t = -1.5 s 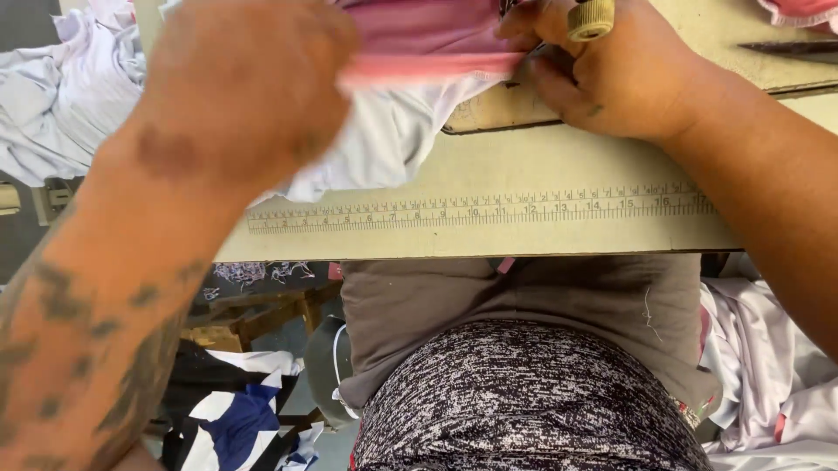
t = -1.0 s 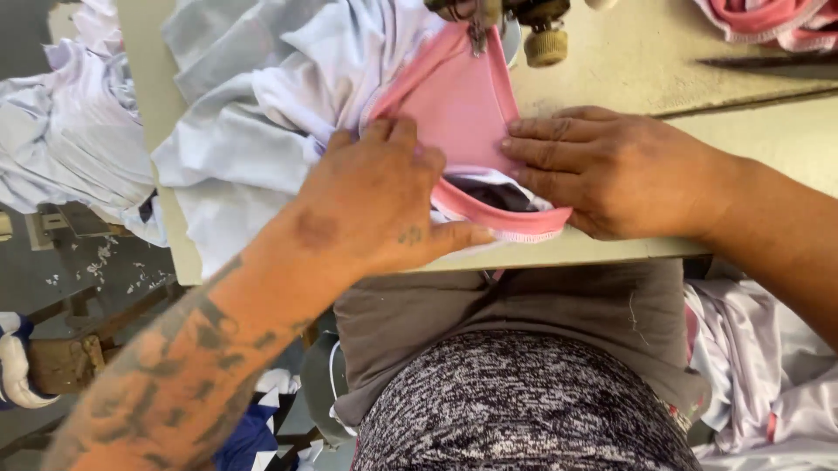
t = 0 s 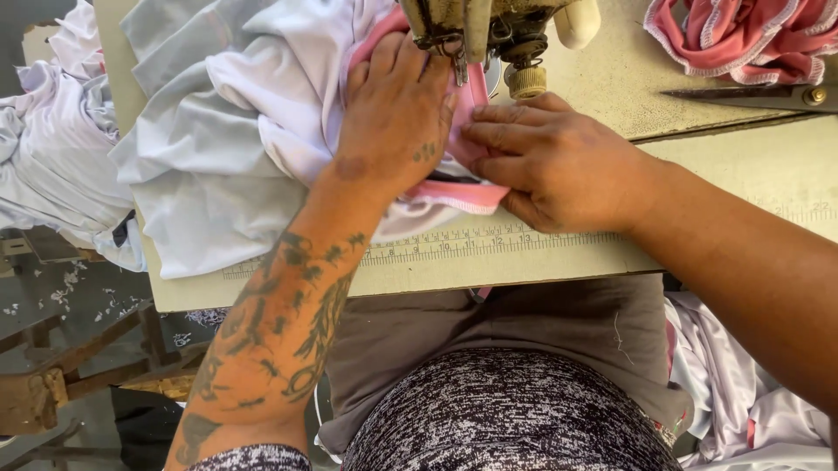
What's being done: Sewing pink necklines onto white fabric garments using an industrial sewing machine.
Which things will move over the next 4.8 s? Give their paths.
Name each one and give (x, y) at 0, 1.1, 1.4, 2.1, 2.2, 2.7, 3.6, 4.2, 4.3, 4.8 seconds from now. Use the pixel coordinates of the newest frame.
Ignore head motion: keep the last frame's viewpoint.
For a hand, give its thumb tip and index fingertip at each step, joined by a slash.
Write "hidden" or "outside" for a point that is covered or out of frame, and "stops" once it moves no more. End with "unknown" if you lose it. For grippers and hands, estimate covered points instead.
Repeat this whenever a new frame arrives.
white garment with pink neckline: (295, 118) (342, 144) (317, 149) (321, 156) (312, 150) (297, 90) (332, 140) (328, 150) (328, 150) (293, 97)
left hand: (454, 95)/(449, 66) (452, 282)/(439, 189) (465, 174)/(434, 175) (456, 137)/(442, 73) (451, 116)/(444, 60) (445, 56)/(453, 28) (480, 255)/(400, 229) (459, 143)/(440, 75) (454, 129)/(441, 59) (436, 64)/(446, 50)
right hand: (496, 182)/(452, 150) (532, 229)/(495, 205) (526, 228)/(517, 212) (518, 216)/(504, 203) (512, 205)/(500, 195) (486, 169)/(486, 156) (520, 239)/(484, 208) (516, 233)/(484, 205) (511, 222)/(482, 197) (491, 176)/(486, 160)

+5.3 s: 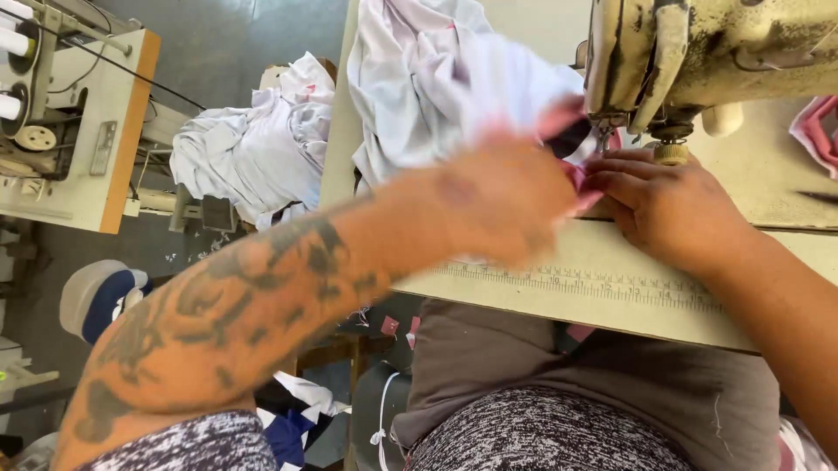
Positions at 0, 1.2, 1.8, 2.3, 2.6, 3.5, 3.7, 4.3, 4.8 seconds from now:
white garment with pink neckline: (452, 105) (483, 161) (489, 102) (531, 132) (510, 139) (497, 110) (485, 95) (508, 150) (502, 162)
left hand: (540, 251)/(516, 244) (592, 167)/(591, 124) (588, 122)/(583, 98) (626, 327)/(584, 291) (566, 269)/(543, 201) (601, 130)/(598, 132) (590, 126)/(588, 114) (600, 272)/(594, 222) (590, 197)/(588, 151)
right hand: (607, 199)/(583, 184) (633, 258)/(609, 239) (617, 217)/(618, 207) (612, 219)/(600, 203) (637, 270)/(613, 242) (621, 222)/(622, 217) (614, 218)/(607, 203) (638, 279)/(600, 241) (639, 279)/(604, 246)

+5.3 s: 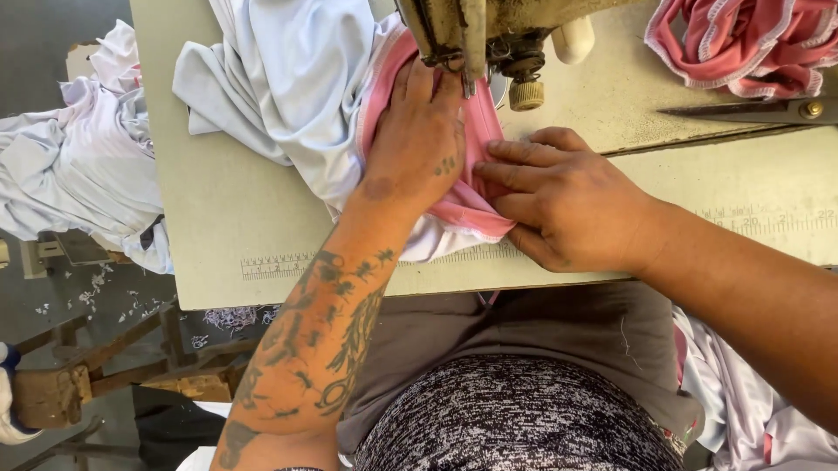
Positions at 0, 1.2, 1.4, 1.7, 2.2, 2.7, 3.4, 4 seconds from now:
white garment with pink neckline: (340, 118) (353, 152) (338, 173) (349, 167) (333, 131) (313, 135) (378, 140) (348, 162)
left hand: (455, 118)/(459, 67) (457, 255)/(420, 198) (457, 201)/(441, 223) (474, 159)/(454, 96) (457, 98)/(468, 49) (395, 86)/(412, 94) (441, 235)/(432, 180) (468, 141)/(459, 90)
right hand: (506, 225)/(486, 203) (533, 257)/(490, 231) (531, 253)/(503, 231) (532, 255)/(497, 225) (510, 221)/(497, 204) (478, 196)/(470, 168) (548, 256)/(503, 230) (538, 253)/(517, 241)

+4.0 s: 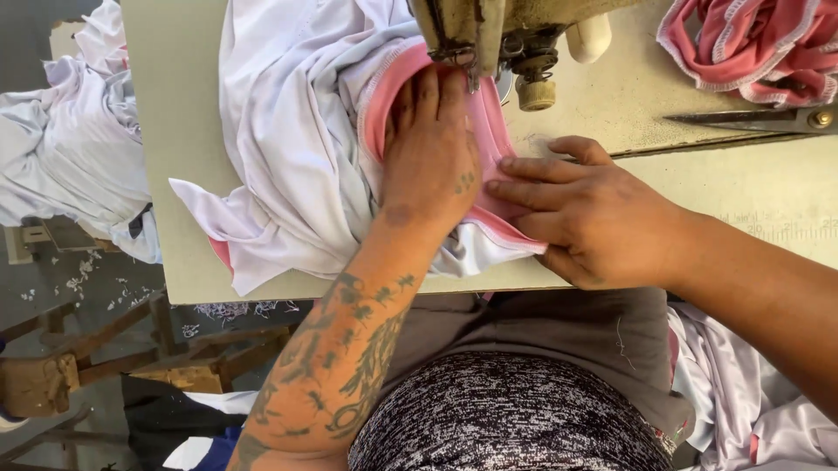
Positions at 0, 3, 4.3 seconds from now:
white garment with pink neckline: (340, 144) (191, 182) hidden
left hand: (466, 125)/(458, 71) (288, 123)/(289, 111) unknown
right hand: (536, 243)/(514, 230) (375, 196)/(342, 112) (314, 29)/outside

